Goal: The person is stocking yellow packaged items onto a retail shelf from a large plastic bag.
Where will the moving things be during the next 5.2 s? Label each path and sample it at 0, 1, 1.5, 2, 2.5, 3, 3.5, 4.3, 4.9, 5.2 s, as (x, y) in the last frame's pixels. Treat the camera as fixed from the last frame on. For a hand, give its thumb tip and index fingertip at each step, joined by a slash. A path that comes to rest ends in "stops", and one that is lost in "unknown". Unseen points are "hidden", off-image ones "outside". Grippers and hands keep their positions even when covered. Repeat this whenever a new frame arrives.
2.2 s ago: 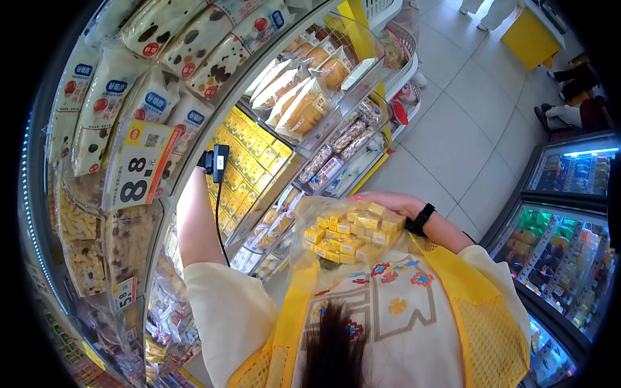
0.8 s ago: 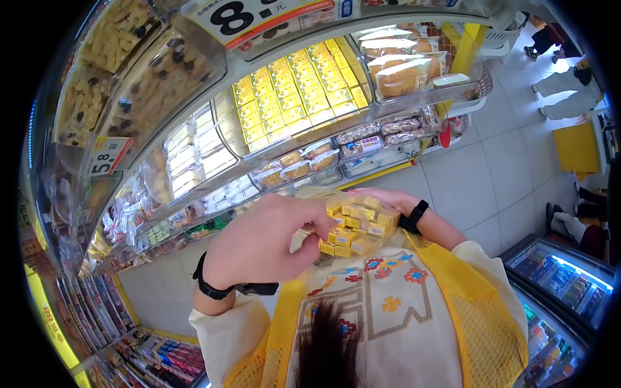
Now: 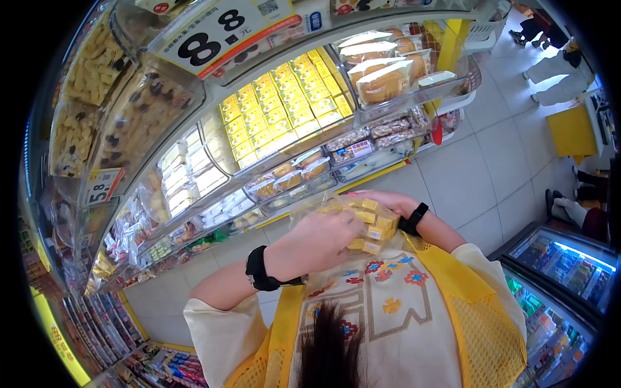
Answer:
clear plastic bag of yellow boxes: (363, 223) (342, 230) (340, 232) (340, 232) (341, 230) (341, 231) hidden hidden (349, 233) (355, 232)
small yellow snack boxes: hidden (266, 136) (261, 136) (256, 145) (261, 143) (262, 145) (267, 140) (257, 149) (251, 155) (251, 155)
left hand: (342, 248)/(350, 229) (272, 140)/(272, 124) (271, 139)/(267, 118) (241, 156)/(247, 133) (248, 145)/(251, 133) (255, 145)/(248, 147) (263, 136)/(269, 121) (277, 145)/(271, 146) (319, 268)/(322, 252) (334, 264)/(329, 245)

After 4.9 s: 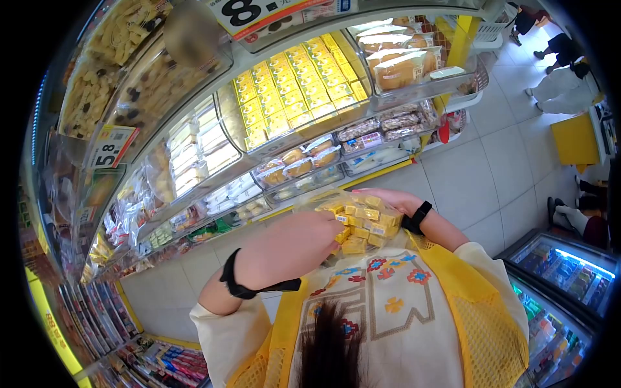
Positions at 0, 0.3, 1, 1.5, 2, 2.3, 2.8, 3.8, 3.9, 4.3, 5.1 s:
clear plastic bag of yellow boxes: (357, 222) (364, 221) (362, 218) (348, 223) (352, 221) (351, 221) (349, 220) (349, 223) (349, 223) (349, 222) (370, 216)
small yellow snack boxes: hidden hidden hidden (288, 99) (324, 105) (325, 103) (290, 114) (303, 113) (304, 113) (310, 112) (310, 112)
left hand: (331, 247)/(334, 232) (344, 248)/(339, 228) (334, 234)/(341, 225) (290, 116)/(290, 87) (308, 113)/(328, 96) (336, 102)/(326, 94) (293, 114)/(284, 97) (334, 122)/(336, 103) (334, 122)/(337, 102) (294, 176)/(301, 175) (346, 241)/(361, 219)

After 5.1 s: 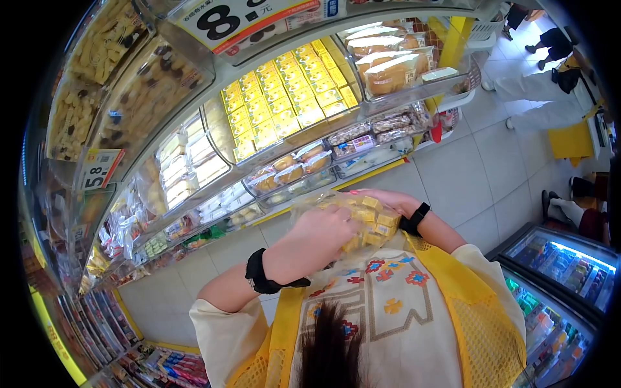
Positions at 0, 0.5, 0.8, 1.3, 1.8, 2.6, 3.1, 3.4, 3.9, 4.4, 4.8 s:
clear plastic bag of yellow boxes: (363, 221) (363, 222) (363, 223) (354, 225) (343, 227) stops
small yellow snack boxes: hidden hidden hidden (322, 223) (300, 97) (326, 87) (327, 99) (326, 97) (336, 97) (342, 95) (337, 101)
left hand: (340, 250)/(354, 228) (345, 250)/(351, 226) (347, 256)/(356, 224) (332, 240)/(335, 209) (305, 96)/(296, 82) (333, 85)/(324, 66) (313, 98)/(338, 91) (317, 92)/(330, 80) (337, 105)/(327, 91) (346, 101)/(339, 83) (338, 101)/(339, 90)

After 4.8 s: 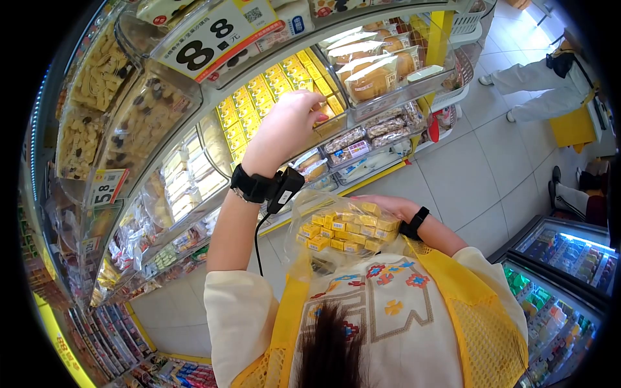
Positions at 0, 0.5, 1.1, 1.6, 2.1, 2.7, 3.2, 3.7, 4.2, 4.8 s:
clear plastic bag of yellow boxes: (343, 231) (342, 230) (344, 230) (343, 231) (344, 228) (357, 222) (355, 230) (342, 219) (357, 201) (387, 191)
small yellow snack boxes: hidden hidden hidden hidden hidden hidden hidden hidden (254, 175) (245, 138)
left hand: (323, 111)/(324, 99) (300, 88)/(307, 70) (291, 104)/(285, 94) (276, 108)/(277, 94) (232, 137)/(241, 132) (284, 229)/(290, 222) (329, 260)/(327, 251) (310, 250)/(310, 248) (251, 196)/(241, 169) (250, 131)/(245, 125)
right hand: (353, 197)/(343, 204) (352, 196)/(343, 203) (352, 197)/(343, 205) (348, 197)/(340, 206) (349, 195)/(345, 205) (346, 195)/(341, 209) (329, 208)/(326, 219) (325, 196)/(325, 211) (346, 167)/(343, 179) (366, 161)/(364, 175)

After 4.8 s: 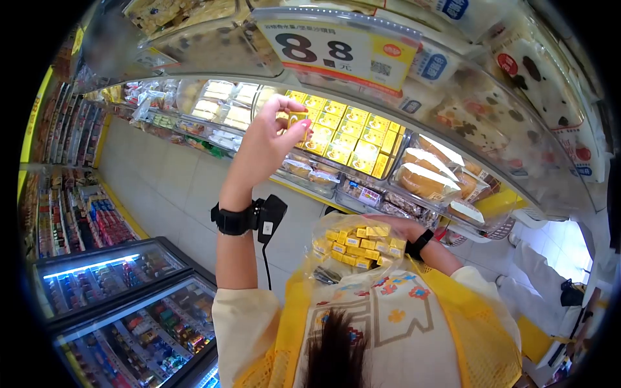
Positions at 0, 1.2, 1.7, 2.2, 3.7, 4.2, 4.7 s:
clear plastic bag of yellow boxes: (355, 248) (338, 236) hidden hidden (335, 236) (342, 236) (342, 236)
small yellow snack boxes: (294, 120) (273, 119) (272, 129) stops
small yellow snack boxes: hidden hidden hidden hidden (280, 181) (324, 110) (352, 129)
left hand: (301, 124)/(302, 113) (313, 134)/(312, 121) (264, 206)/(273, 201) (314, 251)/(316, 245) (272, 200)/(277, 165) (314, 124)/(335, 100) (360, 131)/(348, 119)
right hand: (364, 214)/(353, 220) (349, 203)/(341, 207) unknown

